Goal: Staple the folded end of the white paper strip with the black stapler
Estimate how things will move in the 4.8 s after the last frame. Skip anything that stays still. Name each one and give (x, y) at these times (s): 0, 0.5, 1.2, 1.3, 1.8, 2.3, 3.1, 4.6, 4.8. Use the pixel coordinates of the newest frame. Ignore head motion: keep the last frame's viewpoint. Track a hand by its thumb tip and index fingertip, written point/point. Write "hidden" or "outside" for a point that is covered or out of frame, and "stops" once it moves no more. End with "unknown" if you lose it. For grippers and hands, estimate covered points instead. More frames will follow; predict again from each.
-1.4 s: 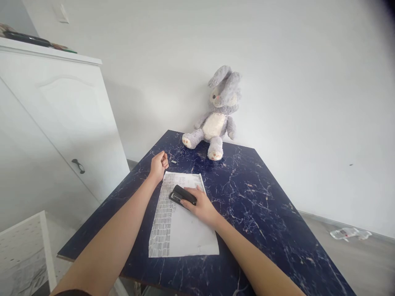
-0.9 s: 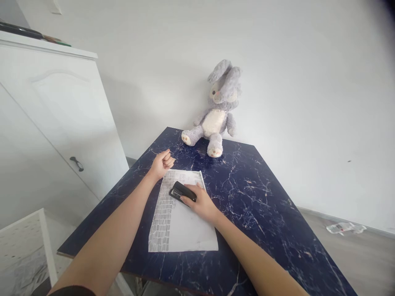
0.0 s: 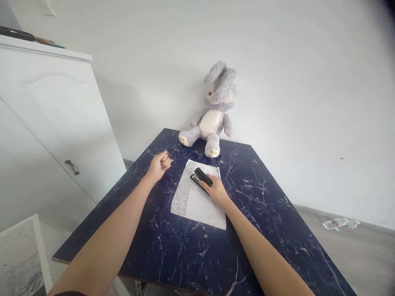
black stapler: (201, 178) (201, 179) (201, 178) (201, 178) (200, 179) (213, 191) (217, 195) stops
white paper with printed strip: (199, 196) (199, 196) (199, 196) (199, 196) (197, 196) (213, 210) (219, 215) stops
small strip of staples: (170, 160) (170, 160) (170, 160) (170, 160) (169, 160) hidden hidden (194, 173) hidden
left hand: (167, 151)/(159, 162) (164, 150)/(157, 161) (164, 149)/(157, 161) (164, 149)/(157, 161) (164, 149)/(157, 161) (172, 155)/(169, 154) (176, 161)/(179, 163) (196, 167)/(196, 167) (198, 172)/(197, 167)
right hand: (201, 180)/(203, 184) (201, 180)/(203, 184) (200, 181)/(202, 183) (200, 180)/(202, 184) (200, 180)/(201, 183) (214, 198)/(212, 196) (219, 202)/(216, 198) stops

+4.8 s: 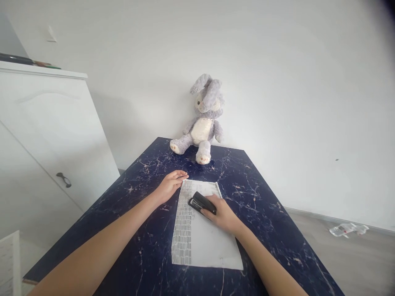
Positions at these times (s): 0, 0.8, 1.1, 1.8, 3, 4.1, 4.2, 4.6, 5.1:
black stapler: (202, 204) (203, 203) (202, 204) (202, 204) (202, 203) (203, 204) (203, 203) (181, 208) (198, 210)
left hand: (185, 180)/(184, 175) (187, 195)/(194, 196) (189, 189)/(193, 191) (188, 188)/(191, 188) (159, 173)/(162, 170) (160, 173)/(165, 172) (160, 173)/(165, 172) (155, 167)/(159, 165) (190, 190)/(195, 192)
right hand: (203, 209)/(201, 206) (203, 210)/(203, 208) (203, 210)/(202, 207) (204, 210)/(202, 206) (203, 210)/(201, 206) (203, 210)/(201, 206) (203, 210)/(201, 206) (179, 215)/(179, 213) (207, 213)/(195, 200)

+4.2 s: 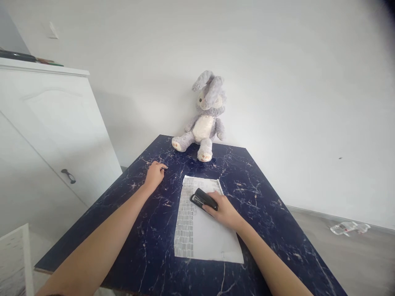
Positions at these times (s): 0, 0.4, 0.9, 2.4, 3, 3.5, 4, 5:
black stapler: (204, 200) (183, 203) (200, 206) (202, 198) (205, 202) (203, 198) (200, 195) (202, 195)
small strip of staples: (166, 168) (164, 167) (164, 167) (164, 167) (164, 167) (165, 168) (182, 173) hidden
small strip of staples: hidden hidden hidden hidden (208, 191) (238, 184) stops
left hand: (162, 170)/(167, 169) (157, 164)/(161, 162) (192, 187)/(197, 189) (194, 192)/(202, 185) (204, 200)/(206, 195) (164, 170)/(166, 165) (180, 175)/(183, 177) (189, 191)/(188, 193)
right hand: (205, 206)/(203, 202) (181, 210)/(181, 208) (208, 208)/(197, 196) (199, 202)/(201, 193) (206, 195)/(203, 193) (238, 183)/(241, 186) (199, 202)/(200, 197) (202, 201)/(204, 197)

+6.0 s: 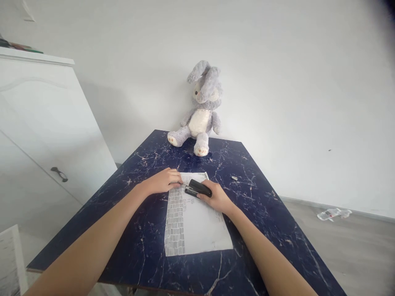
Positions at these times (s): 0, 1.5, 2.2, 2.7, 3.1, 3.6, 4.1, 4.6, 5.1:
black stapler: (199, 189) (226, 194) (226, 196) (222, 197) (221, 197) (215, 196) (222, 198) (222, 198) (184, 184)
white paper with printed strip: (194, 215) (186, 205) (179, 202) stops
left hand: (181, 186)/(184, 186) (189, 200)/(210, 208) (199, 200)/(209, 196) (198, 202)/(207, 197) (199, 220)/(212, 211) (202, 220)/(215, 211) (201, 221)/(213, 213) (200, 220)/(214, 211) (162, 159)/(166, 173)
right hand: (199, 194)/(200, 191) (226, 200)/(227, 197) (225, 201)/(227, 199) (220, 203)/(220, 199) (218, 204)/(217, 199) (210, 182)/(211, 191) (206, 189)/(209, 193) (221, 204)/(222, 201) (186, 189)/(185, 182)

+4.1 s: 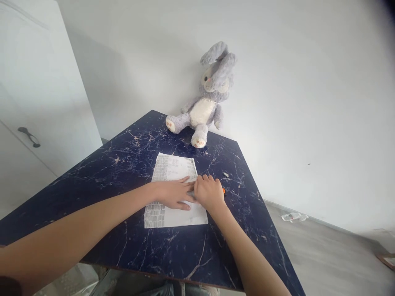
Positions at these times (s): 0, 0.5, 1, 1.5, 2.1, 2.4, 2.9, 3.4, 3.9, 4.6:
black stapler: (210, 192) (211, 192) (176, 173) (221, 210) (227, 217) (227, 217) (227, 217) (227, 217) (190, 191) (192, 184)
white paper with printed strip: (176, 192) (176, 192) (172, 193) (221, 232) (226, 236) (187, 214) (142, 194) (191, 212) (192, 208) (192, 208)
left hand: (190, 211)/(202, 205) (189, 210)/(203, 203) (159, 142)/(161, 157) (165, 145)/(165, 160) (147, 137)/(133, 146) (121, 127)/(113, 141) (115, 126)/(110, 141) (154, 140)/(141, 151) (177, 165)/(182, 168) (178, 172)/(184, 169)
right hand: (198, 181)/(200, 185) (211, 197)/(213, 194) (178, 178)/(178, 170) (221, 210)/(222, 198) (210, 181)/(212, 171) (178, 167)/(182, 157) (147, 161)/(138, 153) (188, 177)/(179, 172) (192, 178)/(189, 176) (198, 191)/(190, 181)

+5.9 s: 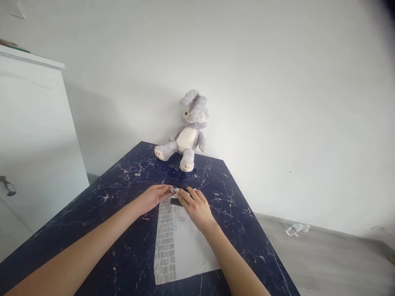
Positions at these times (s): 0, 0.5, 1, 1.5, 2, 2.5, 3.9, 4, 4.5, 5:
black stapler: (181, 198) (182, 195) (187, 198) (183, 204) (186, 206) (186, 206) (182, 202) (182, 202) (183, 207) (213, 199)
white paper with printed strip: (184, 237) (184, 237) (184, 237) (184, 237) (184, 237) (184, 237) (184, 237) (184, 237) (184, 237) (176, 221)
small strip of staples: hidden hidden hidden (179, 195) (215, 192) (218, 193) (218, 193) (218, 193) (218, 193) hidden
small strip of staples: hidden hidden (165, 181) (152, 175) (141, 170) (148, 174) hidden hidden hidden hidden
left hand: (170, 186)/(174, 187) (171, 188)/(171, 188) (165, 181)/(164, 176) (177, 204)/(175, 195) (141, 175)/(143, 172) (146, 178)/(149, 178) (172, 202)/(174, 200) (170, 201)/(173, 201) (178, 208)/(180, 200) (170, 205)/(176, 197)
right hand: (186, 200)/(175, 194) (193, 197)/(180, 192) (188, 204)/(187, 201) (180, 205)/(179, 192) (214, 190)/(216, 190) (217, 187)/(221, 185) (180, 207)/(183, 205) (181, 206)/(183, 205) (180, 211)/(181, 206) (210, 202)/(211, 201)

